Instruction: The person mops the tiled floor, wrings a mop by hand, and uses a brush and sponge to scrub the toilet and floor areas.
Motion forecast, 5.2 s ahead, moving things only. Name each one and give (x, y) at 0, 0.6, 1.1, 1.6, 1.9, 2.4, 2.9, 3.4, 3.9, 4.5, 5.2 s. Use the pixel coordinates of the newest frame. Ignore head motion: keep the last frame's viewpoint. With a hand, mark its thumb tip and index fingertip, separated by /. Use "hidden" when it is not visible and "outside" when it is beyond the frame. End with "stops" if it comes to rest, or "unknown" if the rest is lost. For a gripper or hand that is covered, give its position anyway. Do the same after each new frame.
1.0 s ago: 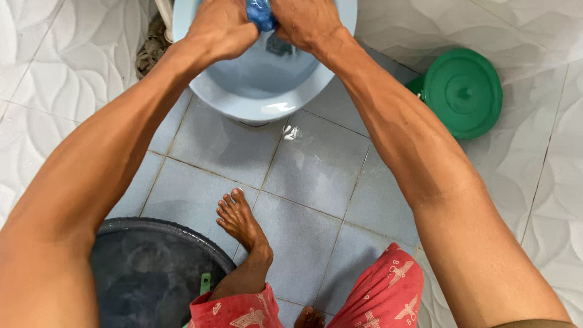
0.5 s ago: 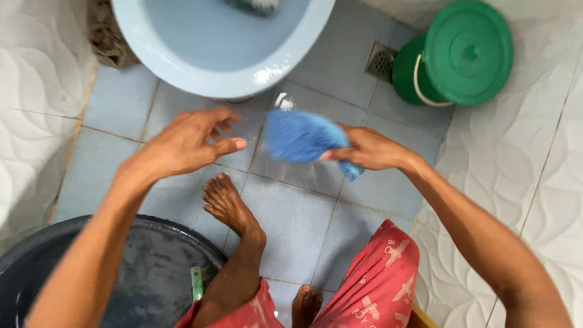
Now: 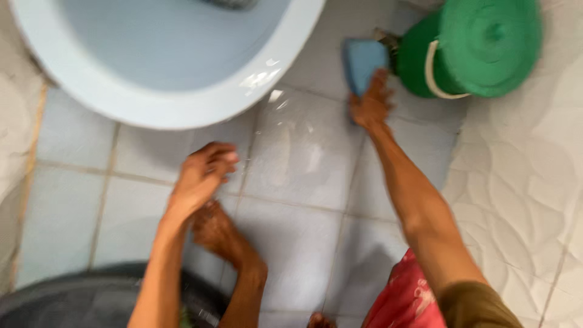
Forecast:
blue cleaning sponge cloth: (365, 66) (224, 158) (198, 143) (74, 68) (28, 129) (258, 196) (440, 202) (419, 159) (308, 145) (310, 35) (202, 159)
left hand: (230, 157)/(234, 149) (179, 158)/(188, 153) (75, 192)/(79, 187) outside/(1, 197) outside (175, 170)/(181, 167) (282, 167)/(285, 167) (291, 172)/(293, 174) (289, 163)/(292, 166) (233, 169)/(239, 172) (177, 197)/(195, 187)
right hand: (340, 79)/(362, 61) (250, 179)/(248, 149) (197, 178)/(211, 151) (97, 118)/(75, 78) (74, 142)/(23, 116) (266, 203)/(250, 211) (431, 209)/(432, 198) (400, 160)/(426, 156) (316, 165)/(319, 141) (291, 63)/(311, 38) (221, 178)/(198, 154)

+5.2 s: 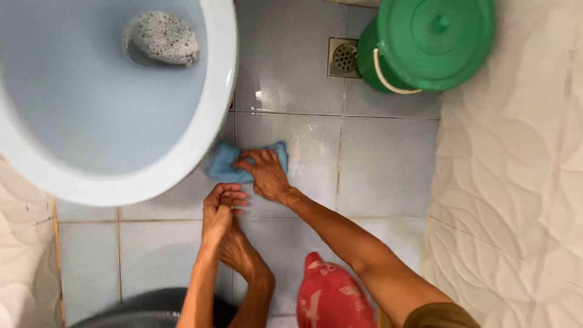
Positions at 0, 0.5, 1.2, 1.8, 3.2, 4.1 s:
blue cleaning sponge cloth: (241, 163) (282, 230) hidden hidden hidden outside
left hand: (228, 196)/(239, 186) (218, 303)/(185, 249) unknown
right hand: (258, 177)/(238, 160) (302, 228)/(271, 226) unknown

